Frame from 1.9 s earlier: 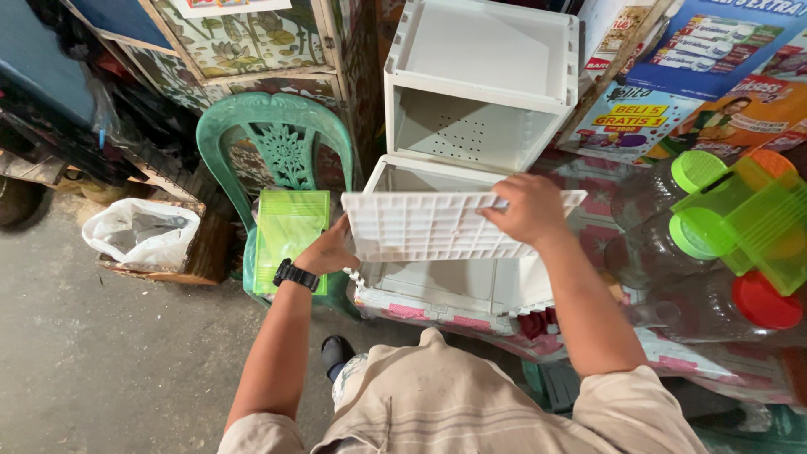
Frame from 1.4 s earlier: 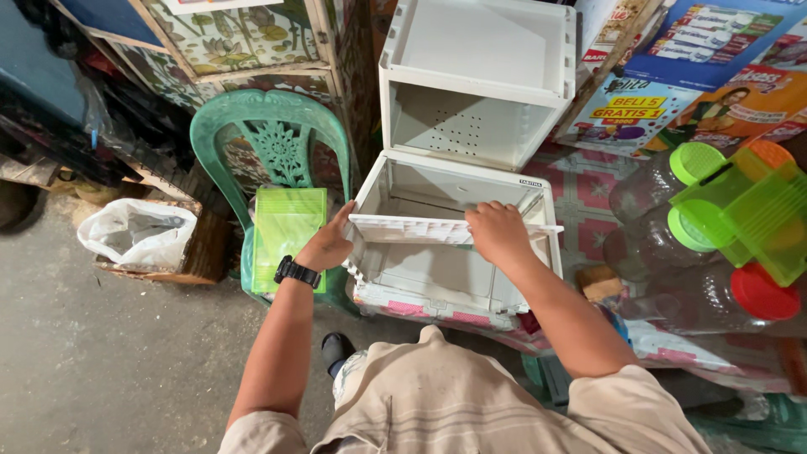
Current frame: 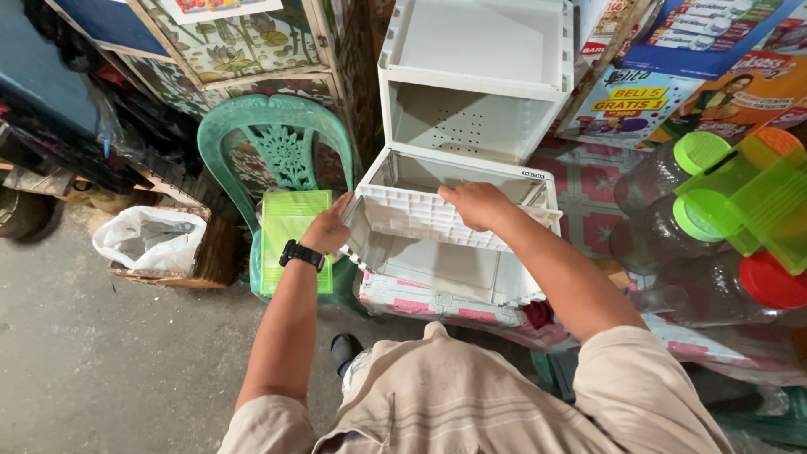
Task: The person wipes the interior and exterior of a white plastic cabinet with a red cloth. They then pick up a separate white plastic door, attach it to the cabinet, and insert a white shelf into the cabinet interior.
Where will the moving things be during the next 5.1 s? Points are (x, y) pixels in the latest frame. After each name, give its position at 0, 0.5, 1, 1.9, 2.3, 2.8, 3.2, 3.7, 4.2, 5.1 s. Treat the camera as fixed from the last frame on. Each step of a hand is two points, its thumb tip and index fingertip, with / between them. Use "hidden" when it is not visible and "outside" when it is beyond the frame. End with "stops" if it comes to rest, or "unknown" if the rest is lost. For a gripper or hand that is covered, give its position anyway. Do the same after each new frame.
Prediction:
white plastic shelf panel: (451, 216) (454, 214) (459, 212) (460, 229) (461, 228) (461, 226) (460, 221) (461, 220) (460, 224) (462, 236)
small white plastic cabinet with label: (451, 232) (455, 230) (457, 232) (460, 236) (460, 238) (460, 236) (460, 239) (460, 235) (460, 236) (467, 243)
left hand: (341, 229)/(350, 190) (348, 227)/(356, 191) (349, 227)/(356, 191) (346, 223)/(354, 188) (343, 219)/(357, 189) (342, 222)/(357, 193) (344, 218)/(360, 189) (349, 219)/(362, 189) (354, 214)/(368, 184) (367, 255)/(345, 212)
right hand: (469, 208)/(448, 195) (457, 204)/(450, 200) (462, 208)/(454, 201) (470, 219)/(456, 203) (472, 219)/(460, 204) (468, 214)/(458, 203) (470, 213)/(459, 204) (470, 215)/(459, 203) (467, 220)/(458, 208) (559, 253)/(588, 212)

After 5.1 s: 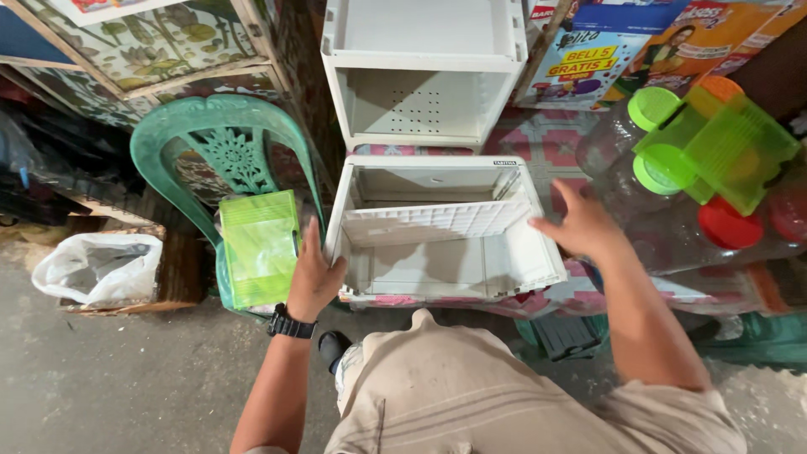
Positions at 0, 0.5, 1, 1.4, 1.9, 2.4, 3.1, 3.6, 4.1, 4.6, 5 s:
left hand: (340, 255)/(310, 214) (461, 220)/(469, 189) (469, 222)/(472, 224) (469, 221)/(472, 222) (466, 221)/(470, 221) (463, 220)/(469, 219) (469, 220)/(473, 219) (467, 220)/(472, 221) (473, 220)/(470, 219) (473, 220)/(470, 218) (476, 226)/(481, 208)
right hand: (532, 226)/(555, 181) (538, 249)/(547, 217) (543, 247)/(554, 219) (542, 247)/(553, 219) (539, 243)/(550, 218) (536, 243)/(545, 217) (522, 246)/(541, 221) (526, 238)/(537, 233) (528, 258)/(519, 255) (514, 269)/(509, 267) (509, 275)/(512, 267)

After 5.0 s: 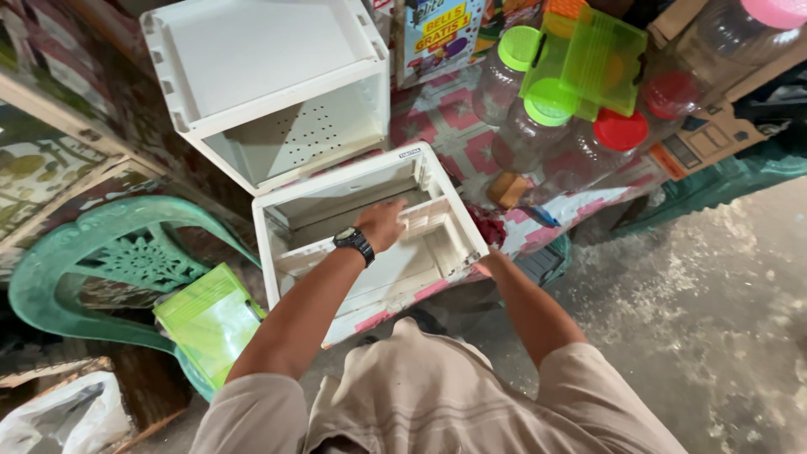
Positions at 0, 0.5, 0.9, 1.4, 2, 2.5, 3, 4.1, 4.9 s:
white plastic shelf panel: (364, 237) (353, 235) (351, 232) (351, 231) (360, 226) (363, 227) (353, 224) (350, 214) (341, 208)
small white plastic cabinet with label: (368, 240) (358, 235) (353, 231) (354, 227) (361, 221) (362, 226) (348, 206) (346, 202) (338, 193)
left hand: (404, 223)/(401, 203) (255, 249)/(269, 246) (252, 250)/(270, 246) (237, 255)/(267, 243) (252, 262)/(287, 253) (263, 286)/(266, 254) (278, 263)/(258, 245) (275, 254)/(256, 239) (278, 251)/(255, 235)
right hand: (458, 247)/(458, 237) (443, 238)/(436, 246) (433, 244)/(428, 251) (469, 199)/(444, 205) (462, 198)/(436, 204) (466, 240)/(454, 201) (442, 236)/(447, 199) (361, 242)/(365, 218) (429, 209)/(458, 176)

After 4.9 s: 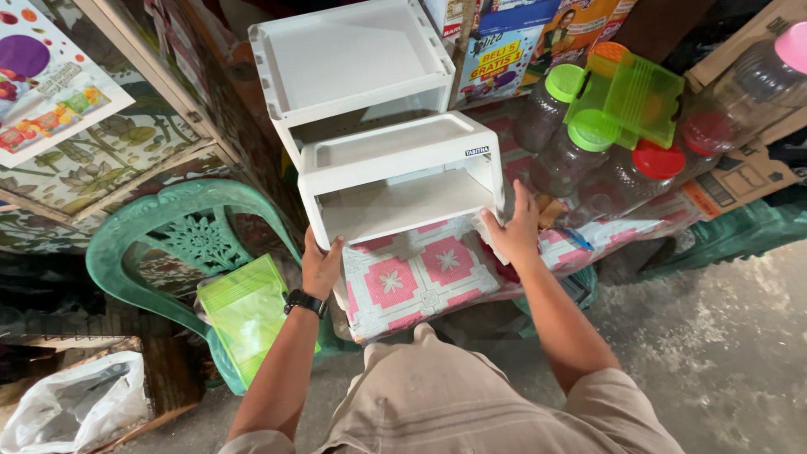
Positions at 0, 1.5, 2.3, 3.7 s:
white plastic shelf panel: (403, 206) (412, 209) (414, 209) (430, 223)
small white plastic cabinet with label: (402, 192) (410, 201) (411, 200) (428, 221)
left hand: (341, 241)/(321, 224) (349, 281)/(338, 263) (352, 285)/(339, 268) (341, 238)/(323, 231)
right hand: (485, 213)/(515, 184) (428, 232)/(419, 212) (400, 240)/(389, 235) (506, 200)/(512, 167)

